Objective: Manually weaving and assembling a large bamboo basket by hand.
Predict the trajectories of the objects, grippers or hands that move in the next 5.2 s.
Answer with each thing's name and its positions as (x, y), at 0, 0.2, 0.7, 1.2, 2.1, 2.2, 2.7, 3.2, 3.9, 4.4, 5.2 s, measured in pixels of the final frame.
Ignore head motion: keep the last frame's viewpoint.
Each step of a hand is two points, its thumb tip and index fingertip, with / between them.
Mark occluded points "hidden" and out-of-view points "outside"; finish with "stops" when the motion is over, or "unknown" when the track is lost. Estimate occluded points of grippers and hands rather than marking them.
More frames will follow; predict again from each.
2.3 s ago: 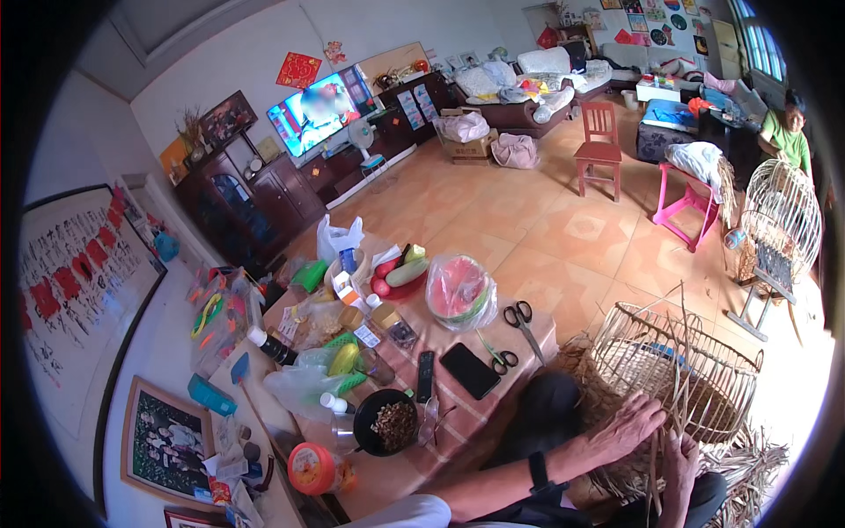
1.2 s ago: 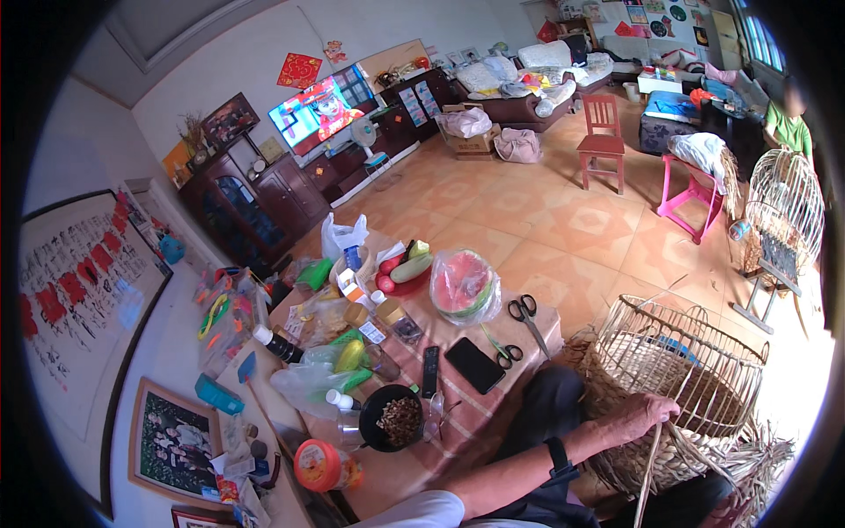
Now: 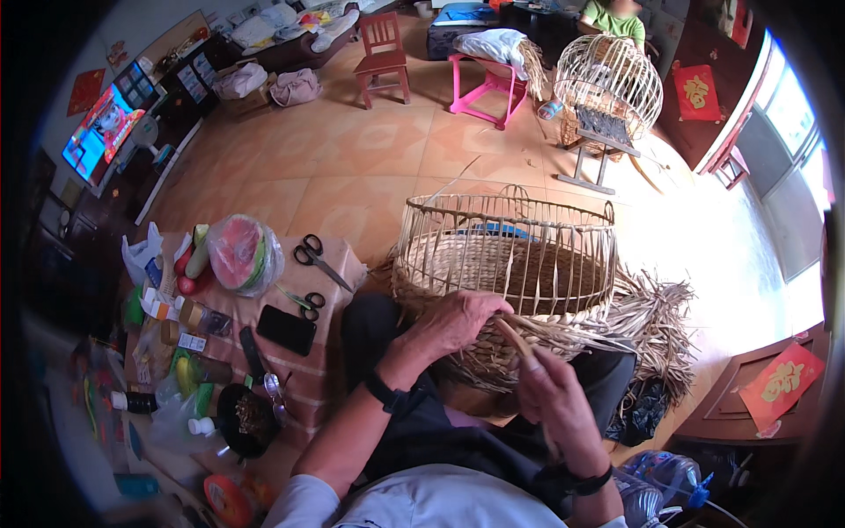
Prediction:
bunch of straw weaving strands: (518, 341) (543, 330) (572, 287) (569, 267) (529, 281) (531, 310) (538, 316) (525, 312) (543, 320) (543, 329) (559, 320)
left hand: (497, 317)/(506, 307) (498, 329)/(509, 313) (497, 321)/(507, 298) (505, 342)/(517, 305) (508, 317)/(511, 286) (516, 318)/(516, 287) (521, 311)/(519, 299) (523, 307)/(518, 303) (515, 300)/(516, 289) (521, 317)/(528, 299) (523, 306)/(530, 301)
right hand: (527, 361)/(514, 373) (591, 353)/(561, 369) (543, 296)/(545, 289) (542, 273)/(542, 275) (525, 307)/(529, 304) (528, 304)/(534, 303) (540, 313)/(544, 302) (536, 310)/(535, 303) (584, 311)/(584, 314) (555, 318)/(572, 320) (633, 317)/(616, 312)

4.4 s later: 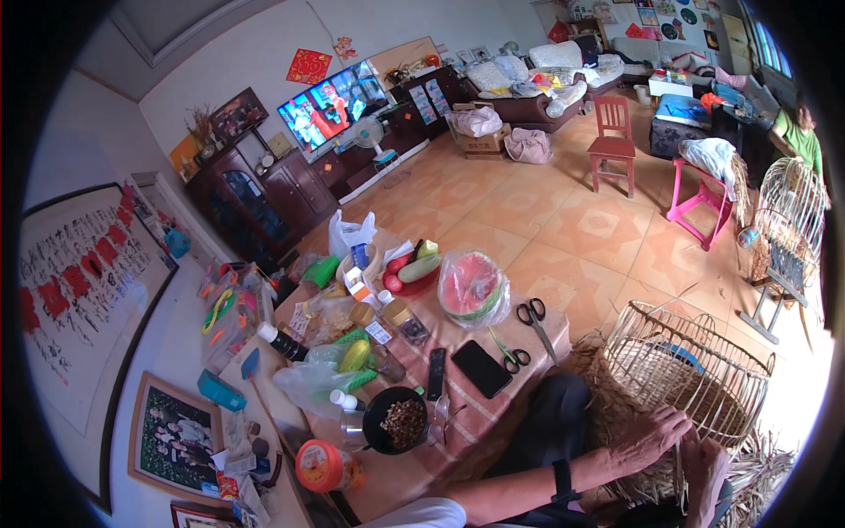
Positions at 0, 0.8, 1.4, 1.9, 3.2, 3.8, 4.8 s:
bunch of straw weaving strands: (681, 455) (694, 453) (674, 459) (696, 456) (718, 366) (722, 387) (706, 445)
right hand: (692, 450)/(703, 456) (744, 470)/(734, 462) (665, 481)/(661, 472) (695, 475)/(688, 480) (714, 396)/(713, 407) (724, 407)/(729, 399) (733, 429)/(727, 440)

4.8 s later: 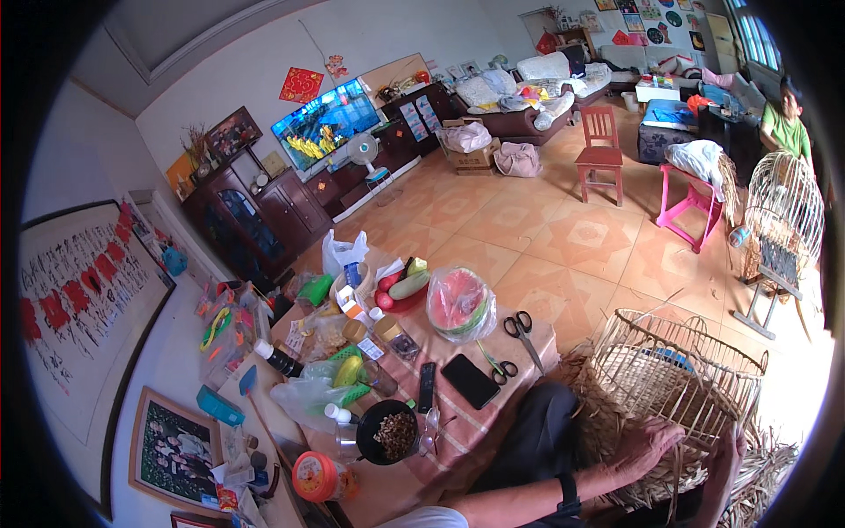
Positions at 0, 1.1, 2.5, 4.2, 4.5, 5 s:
bunch of straw weaving strands: (700, 446) (674, 479) (724, 385) (733, 414) (704, 457) (701, 464)
left hand: (676, 439)/(677, 430) (648, 418)/(667, 409) (679, 444)/(685, 429) (676, 458)/(687, 427) (676, 459)/(688, 428) (683, 455)/(688, 440)
right hand: (728, 428)/(722, 440) (672, 511)/(686, 495) (709, 409)/(712, 411) (735, 409)/(737, 406) (716, 447)/(721, 432) (742, 442)/(732, 447)

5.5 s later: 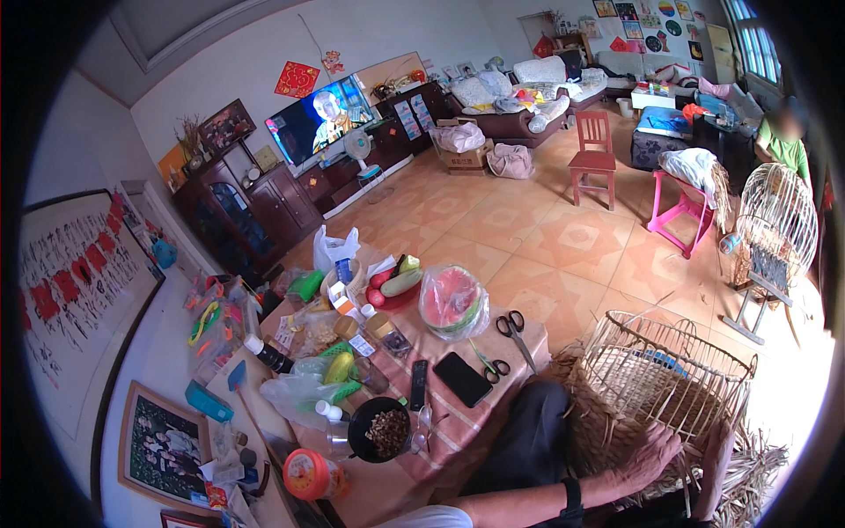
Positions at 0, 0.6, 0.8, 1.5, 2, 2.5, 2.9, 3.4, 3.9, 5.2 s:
large partly woven basket: (660, 400) (665, 401) (657, 406) (658, 410) (663, 401) (666, 399) (659, 408) (669, 415) (665, 411) (671, 418)
bunch of straw weaving strands: (689, 465) (652, 467) (653, 456) (657, 457) (649, 459) (660, 451) (646, 464) (629, 472) (609, 479) (640, 477)
left hand: (676, 449)/(670, 447) (644, 435)/(633, 436) (627, 426)/(628, 426) (628, 426)/(631, 418) (634, 423)/(635, 417) (648, 425)/(650, 403) (625, 433)/(641, 413) (617, 419)/(629, 399) (608, 420)/(615, 393) (624, 420)/(639, 406)
right hand: (716, 423)/(715, 434) (688, 425)/(685, 438) (686, 424)/(684, 418) (666, 473)/(667, 470) (673, 478)/(674, 476) (673, 474)/(678, 468) (653, 493)/(654, 487) outside outside unknown

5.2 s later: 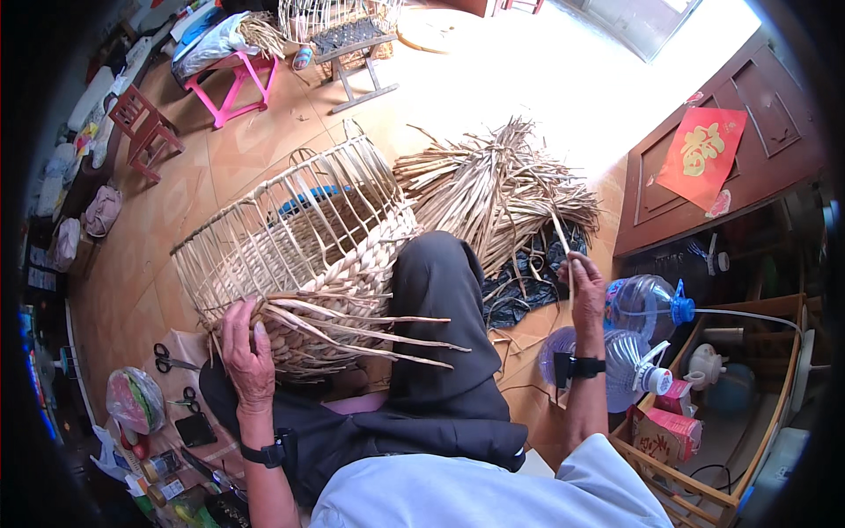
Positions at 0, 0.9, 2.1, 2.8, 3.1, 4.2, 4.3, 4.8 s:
large partly woven basket: (296, 264) (260, 277) (264, 272) (263, 273) (267, 268) (272, 266) (268, 268) (267, 281)
bunch of straw weaving strands: (343, 327) (332, 292) (333, 296) (334, 299) (336, 297) (328, 283) (328, 282) (321, 305)
single dried straw strand: (564, 244) (322, 270) hidden hidden hidden hidden hidden hidden
left hand: (256, 326)/(251, 302) (285, 281)/(287, 283) (294, 273)/(291, 272) (292, 288)/(289, 280) (303, 292)/(298, 275) (298, 284)/(302, 276) (294, 285)/(300, 277) (276, 296)/(284, 280)
right hand: (576, 265)/(571, 255) (346, 258)/(340, 251) (308, 274)/(311, 268) (312, 278)/(310, 267) (344, 278)/(337, 263) (352, 305)/(348, 290) (329, 312)/(327, 297) (350, 338)/(357, 340)

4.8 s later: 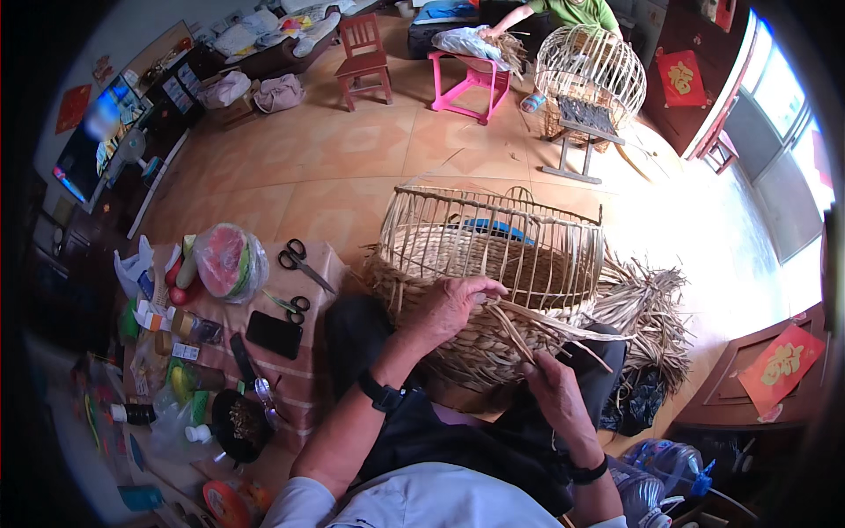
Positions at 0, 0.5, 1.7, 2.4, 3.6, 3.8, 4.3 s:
bunch of straw weaving strands: (522, 327) (499, 328) (562, 230) (535, 267) (544, 329) (544, 340) (532, 333)
left hand: (488, 296)/(502, 289) (486, 299)/(497, 291) (508, 299)/(503, 290) (511, 292)/(501, 289) (504, 311)/(508, 295) (490, 323)/(502, 291) (468, 318)/(476, 283)
right hand: (526, 365)/(524, 369) (481, 398)/(484, 400) (546, 241)/(543, 251) (538, 248)/(541, 234) (578, 337)/(579, 339) (613, 344)/(611, 351) (618, 411)/(613, 416)

